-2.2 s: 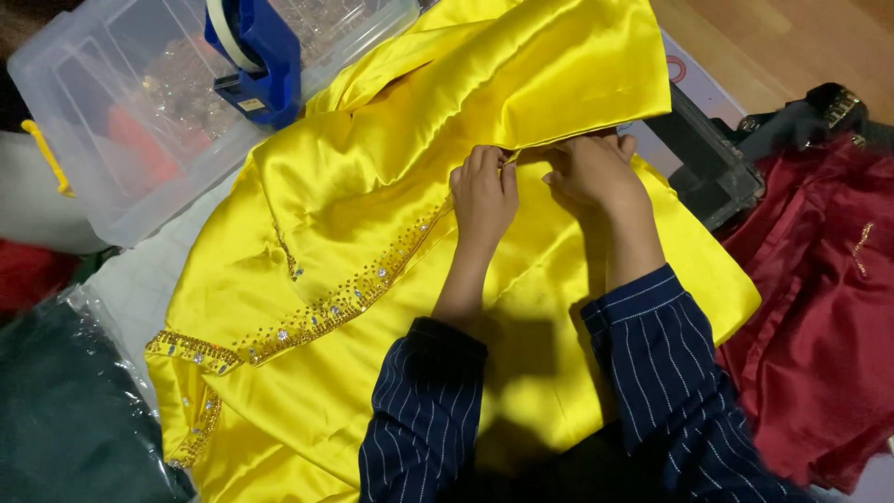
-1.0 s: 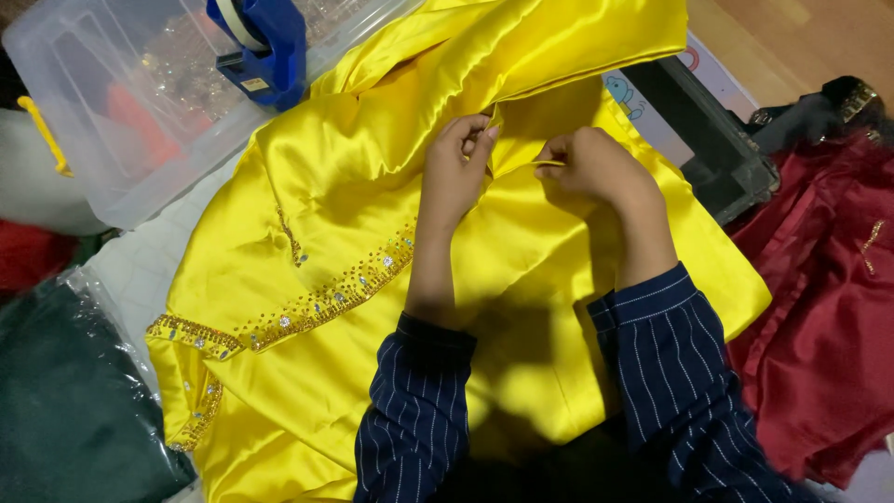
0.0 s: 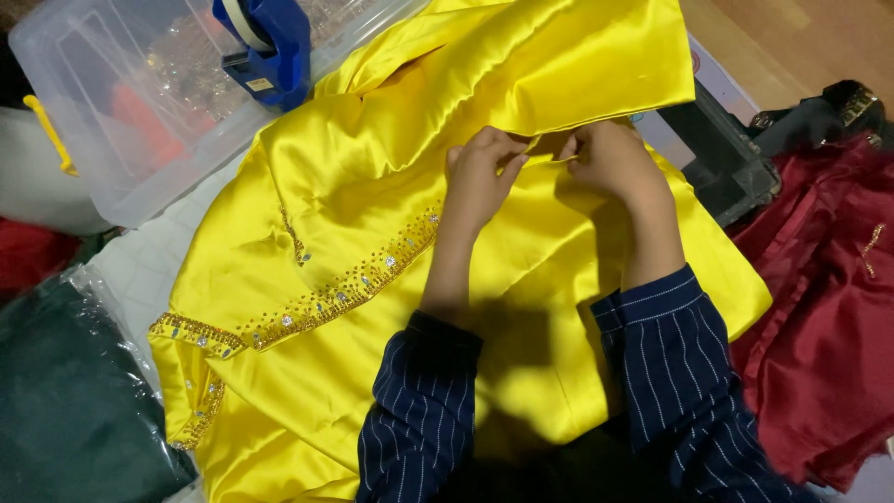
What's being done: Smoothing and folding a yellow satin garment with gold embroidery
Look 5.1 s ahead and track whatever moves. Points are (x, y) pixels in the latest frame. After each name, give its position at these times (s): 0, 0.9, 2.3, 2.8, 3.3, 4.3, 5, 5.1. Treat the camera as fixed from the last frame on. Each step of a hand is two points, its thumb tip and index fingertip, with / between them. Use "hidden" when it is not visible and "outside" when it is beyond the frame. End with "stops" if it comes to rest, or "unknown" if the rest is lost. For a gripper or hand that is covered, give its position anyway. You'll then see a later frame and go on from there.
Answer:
yellow satin garment with gold embroidery: (419, 238) (428, 239) (421, 241) (401, 245) (399, 246) (401, 247) (432, 259) (427, 266)
left hand: (527, 160)/(526, 152) (520, 165)/(536, 119) (507, 152)/(510, 119) (489, 166)/(490, 163) (485, 158)/(483, 160) (486, 167)/(487, 167) (526, 221)/(520, 211) (519, 228)/(514, 216)
right hand: (571, 171)/(572, 161) (561, 144)/(568, 141) (580, 163)/(579, 158) (584, 153)/(580, 140) (579, 146)/(580, 137) (585, 145)/(592, 124) (568, 133)/(571, 110) (528, 168)/(519, 172)

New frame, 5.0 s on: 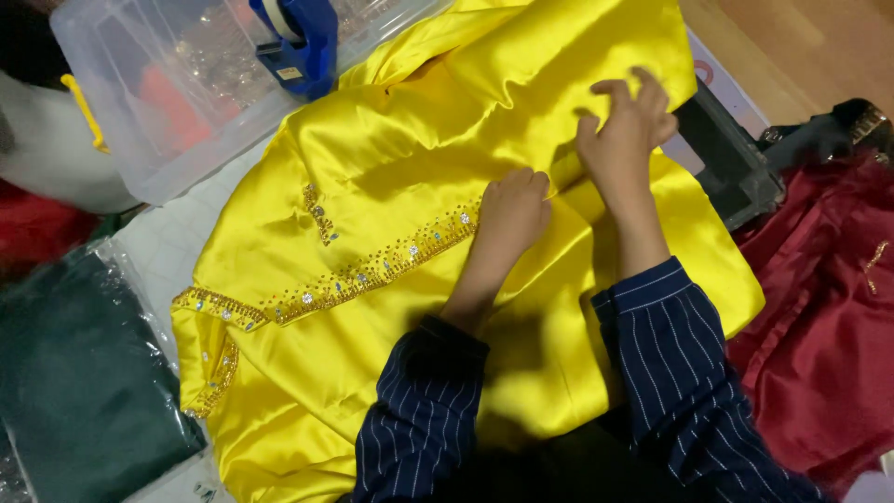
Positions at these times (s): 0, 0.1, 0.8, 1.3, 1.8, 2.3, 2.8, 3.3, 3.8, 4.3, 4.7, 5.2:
yellow satin garment with gold embroidery: (450, 235) (445, 241) (439, 269) (443, 273) (437, 291) (442, 281) (445, 290) (444, 299) (450, 277) (449, 279) (442, 277) (433, 287)
left hand: (543, 203)/(539, 192) (537, 209)/(532, 197) (440, 343)/(431, 293) (371, 392)/(357, 350) (275, 440)/(232, 423) (273, 449)/(221, 470) (242, 494)/(207, 481) (216, 469)/(150, 457) (439, 400)/(423, 342) (482, 411)/(452, 349) (496, 446)/(497, 407) (443, 455)/(424, 419)
right hand: (590, 118)/(595, 96) (550, 150)/(540, 153) (460, 309)/(453, 271) (402, 363)/(388, 320) (396, 361)/(386, 335) (372, 403)/(349, 374) (373, 401)/(352, 369) (402, 397)/(384, 359) (449, 355)/(440, 311) (532, 274)/(537, 234) (482, 371)/(462, 335) (526, 420)/(482, 403)

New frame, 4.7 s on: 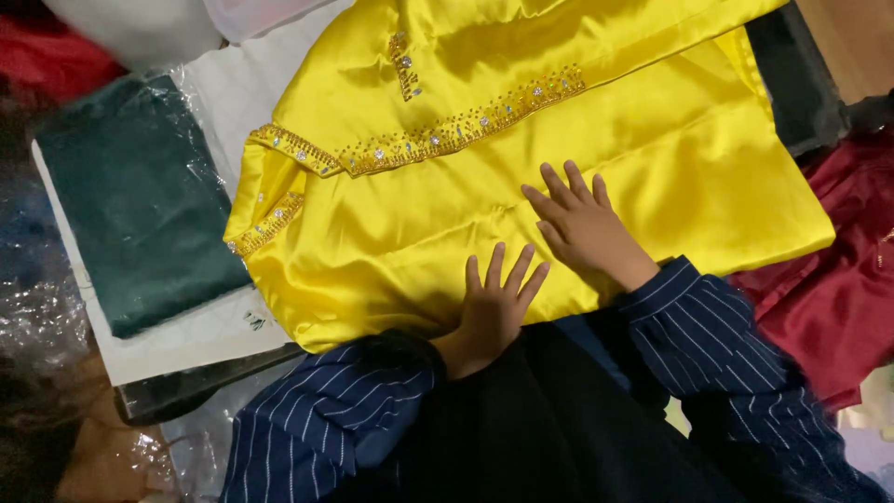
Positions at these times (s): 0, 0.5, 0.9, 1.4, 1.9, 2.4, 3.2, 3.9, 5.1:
yellow satin garment with gold embroidery: (524, 126) (515, 131) (529, 163) (502, 129) (533, 136) (525, 128) (520, 127) (510, 142) (528, 178)
left hand: (534, 305)/(548, 265) (482, 303)/(476, 261) (502, 342)/(512, 315) (332, 126)/(333, 106) (335, 77)/(343, 90) (301, 71)/(298, 39) (267, 68)/(236, 61) (300, 135)/(311, 115) (470, 151)/(461, 124)
right hand: (543, 226)/(529, 191) (577, 277)/(536, 256) (589, 302)/(580, 301) (430, 190)/(408, 152) (421, 182)/(409, 156) (421, 184)/(408, 155) (422, 197)/(404, 162) (398, 192)/(394, 172) (503, 139)/(494, 126)

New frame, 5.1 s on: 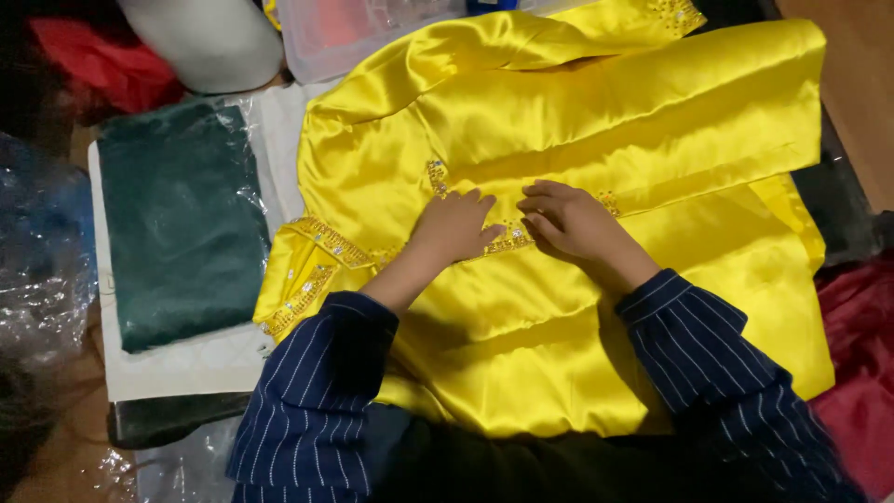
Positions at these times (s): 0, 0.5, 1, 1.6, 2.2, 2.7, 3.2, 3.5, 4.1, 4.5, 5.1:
yellow satin garment with gold embroidery: (552, 258) (533, 228) (534, 219) (535, 211) (562, 197) (571, 199) (565, 205) (567, 204) (530, 207) (542, 201) (511, 217)
left hand: (497, 227)/(489, 199) (538, 100)/(537, 78) (557, 83)/(529, 65) (607, 41)/(574, 39) (688, 30)/(618, 44) outside/(712, 8) (733, 37)/outside outside (690, 206)/(699, 153) (665, 129)/(660, 127) (629, 181)/(662, 154)
right hand: (531, 222)/(523, 207) (536, 202)/(526, 177) (539, 197)/(528, 175) (549, 202)/(537, 179) (624, 146)/(648, 117) (645, 130)/(669, 112) (646, 134)/(664, 118) (647, 142)/(665, 128) (798, 162)/(813, 156) (747, 180)/(751, 184) (746, 179)/(752, 186)

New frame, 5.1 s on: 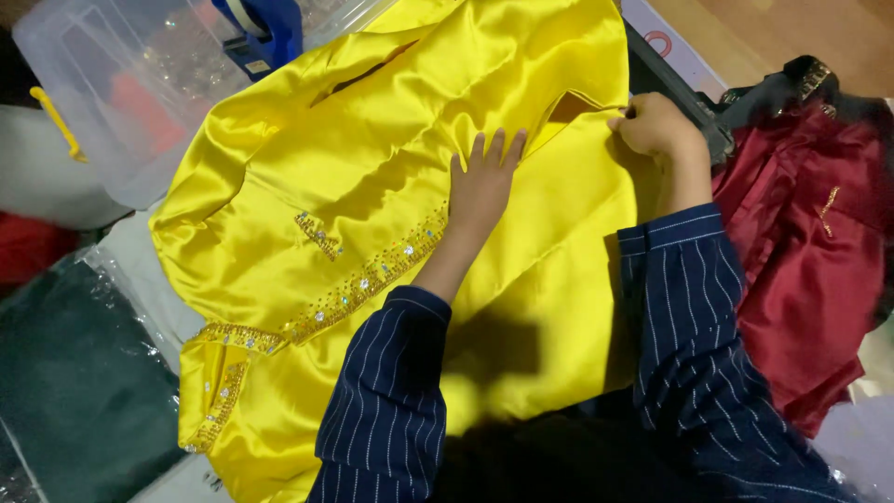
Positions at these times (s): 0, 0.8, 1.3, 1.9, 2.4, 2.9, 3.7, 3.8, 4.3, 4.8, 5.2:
yellow satin garment with gold embroidery: (412, 245) (436, 238) (392, 293) (391, 280) (382, 286) (376, 289) (386, 275) (384, 278) (374, 290) (362, 295) (376, 278)
left hand: (505, 168)/(524, 131) (388, 272)/(381, 242) (252, 386)/(238, 391) (272, 398)/(201, 372) (283, 367)/(288, 370) (276, 381)/(282, 372) (272, 387)/(283, 378) (271, 387)/(282, 377) (266, 387)/(274, 374) (135, 404)/(91, 387) (176, 354)/(159, 355)
right hand: (613, 123)/(623, 125) (600, 148)/(621, 144) (394, 297)/(378, 275) (282, 325)/(292, 319) (293, 343)/(285, 340) (273, 377)/(274, 372) (296, 350)/(297, 347) (289, 356)/(289, 354) (270, 377)/(262, 378) (259, 392)/(248, 385) (250, 396)/(238, 391)

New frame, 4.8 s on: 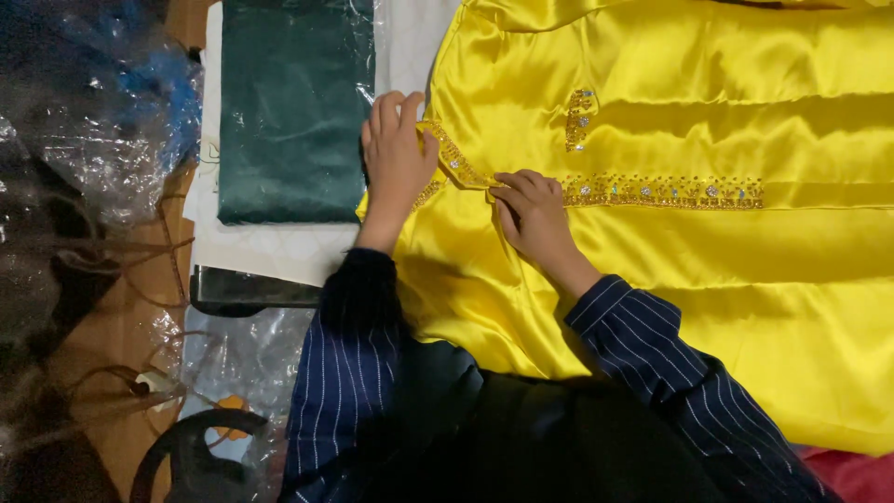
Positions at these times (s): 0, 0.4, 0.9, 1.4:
yellow satin garment with gold embroidery: (668, 196) (665, 193) (647, 196) (671, 199)
left hand: (424, 136)/(419, 97) (444, 127)/(431, 118) (419, 110)/(408, 103) (540, 207)/(541, 149)
right hand: (497, 204)/(492, 193) (491, 201)/(484, 190) (506, 186)/(508, 177) (580, 190)/(592, 159)

